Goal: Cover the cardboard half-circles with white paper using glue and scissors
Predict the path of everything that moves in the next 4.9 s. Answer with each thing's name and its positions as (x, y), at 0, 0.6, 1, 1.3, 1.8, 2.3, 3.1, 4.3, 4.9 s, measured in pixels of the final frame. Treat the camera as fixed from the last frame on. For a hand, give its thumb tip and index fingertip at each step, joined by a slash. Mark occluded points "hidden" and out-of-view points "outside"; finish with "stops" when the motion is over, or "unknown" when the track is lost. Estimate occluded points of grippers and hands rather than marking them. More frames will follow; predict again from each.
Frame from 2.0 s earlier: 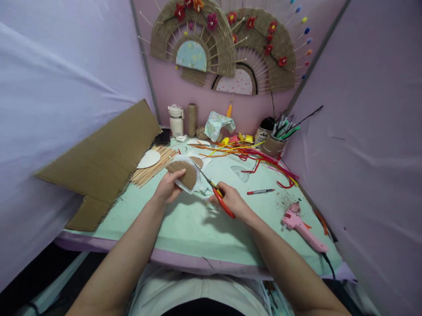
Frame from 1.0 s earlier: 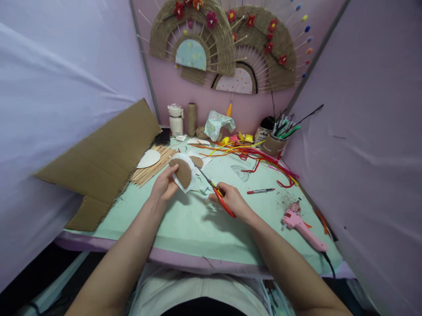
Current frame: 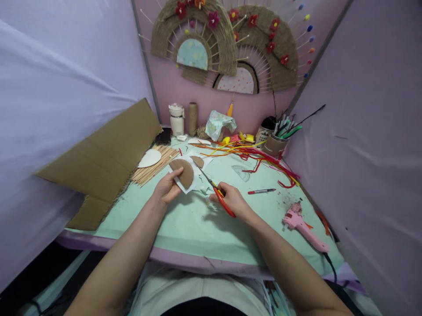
cardboard half-circle with white paper backing: (183, 174) (186, 175) (187, 175) (187, 176) (187, 175) (189, 177) (188, 178) (187, 181) (188, 182)

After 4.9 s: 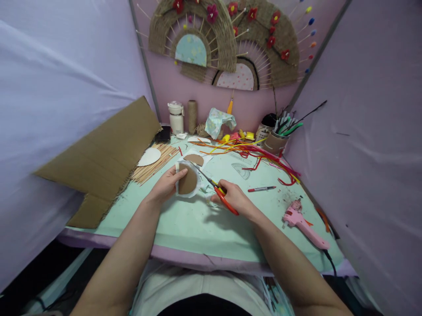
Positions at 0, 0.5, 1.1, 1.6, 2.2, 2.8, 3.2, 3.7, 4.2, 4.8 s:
cardboard half-circle with white paper backing: (187, 180) (185, 182) (185, 184) (184, 186) (184, 189) (185, 192) (185, 193) (186, 195) (186, 196) (186, 179)
scissors with red and yellow handles: (216, 186) (216, 186) (216, 187) (216, 187) (217, 186) (216, 188) (217, 188) (216, 187) (216, 188) (224, 180)
left hand: (188, 170)/(191, 166) (188, 170)/(191, 168) (190, 172)/(192, 171) (190, 172)/(191, 173) (192, 176)/(194, 175) (194, 181)/(198, 179) (194, 181)/(197, 180) (194, 178)/(197, 182) (195, 180)/(198, 185) (186, 170)/(185, 166)
right hand: (213, 197)/(222, 194) (214, 198)/(224, 195) (214, 197)/(224, 195) (216, 199)/(224, 195) (215, 197)/(226, 195) (214, 199)/(224, 195) (213, 198)/(225, 196) (215, 200)/(223, 195) (213, 200)/(224, 196) (228, 184)/(231, 182)

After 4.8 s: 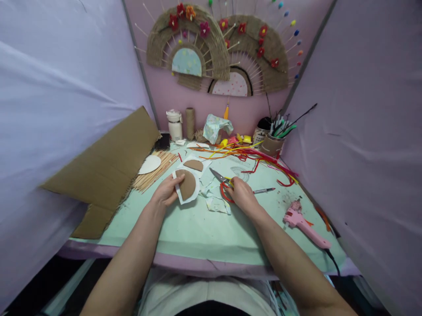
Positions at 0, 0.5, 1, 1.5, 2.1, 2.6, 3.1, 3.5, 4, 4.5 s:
cardboard half-circle with white paper backing: (187, 185) (198, 166) (200, 170) (202, 170) (198, 168) (200, 168) (213, 179) (208, 177) (191, 159) (190, 159)
left hand: (186, 176)/(185, 172) (195, 157)/(197, 154) (199, 160)/(198, 158) (199, 160)/(199, 158) (197, 162)/(193, 158) (201, 164)/(200, 160) (203, 162)/(208, 168) (212, 177)/(213, 174) (192, 159)/(192, 155) (192, 162)/(190, 155)
right hand: (228, 187)/(230, 186) (216, 165)/(215, 171) (208, 161)/(207, 167) (217, 159)/(212, 167) (208, 166)/(209, 172) (211, 164)/(211, 169) (218, 165)/(214, 164) (224, 158)/(223, 159) (229, 167)/(228, 167) (229, 190)/(231, 188)

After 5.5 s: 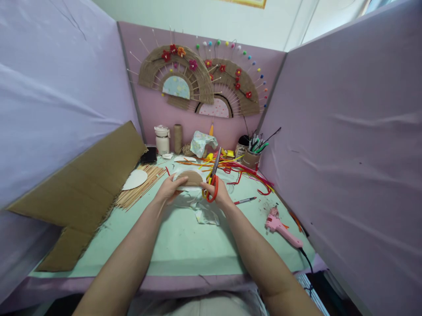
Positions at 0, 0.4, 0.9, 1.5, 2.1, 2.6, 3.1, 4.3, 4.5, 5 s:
cardboard half-circle with white paper backing: (189, 179) (190, 174) (157, 166) (158, 167) (160, 168) (160, 169) (161, 169) (184, 175) (191, 179) (172, 174)
scissors with red and yellow handles: (213, 178) (211, 179) (186, 194) (184, 195) (184, 194) (184, 195) (185, 195) (204, 178) (210, 178) (204, 182)
left hand: (189, 177)/(188, 173) (192, 178)/(191, 179) (159, 169)/(157, 170) (161, 170)/(158, 170) (162, 170)/(159, 170) (163, 171)/(161, 171) (163, 170)/(161, 171) (188, 179)/(187, 175) (193, 182)/(196, 179) (172, 173)/(172, 170)
right hand: (201, 183)/(208, 182) (201, 182)/(207, 183) (188, 199)/(194, 200) (186, 198)/(193, 203) (187, 199)/(193, 203) (187, 199)/(194, 202) (187, 200)/(194, 202) (197, 183)/(204, 183) (202, 180)/(210, 182) (199, 182)/(203, 184)

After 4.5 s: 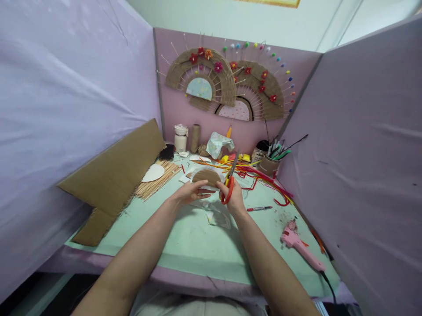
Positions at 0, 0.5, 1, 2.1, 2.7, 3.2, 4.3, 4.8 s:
cardboard half-circle with white paper backing: (206, 178) (188, 171) (181, 165) (180, 168) (180, 169) (180, 169) (189, 166) (199, 174)
scissors with red and yellow handles: (230, 179) (223, 183) (207, 193) (205, 193) (205, 194) (205, 194) (226, 191) (225, 192)
left hand: (208, 182)/(212, 179) (188, 170)/(188, 167) (180, 168)/(179, 162) (180, 170)/(179, 164) (181, 171)/(179, 165) (180, 171)/(178, 165) (188, 170)/(189, 164) (202, 180)/(201, 173)
right hand: (218, 180)/(225, 183) (214, 182)/(218, 184) (201, 196)/(206, 203) (201, 197)/(206, 205) (200, 197)/(206, 204) (201, 197)/(207, 205) (225, 194)/(230, 195) (226, 188)/(229, 186)

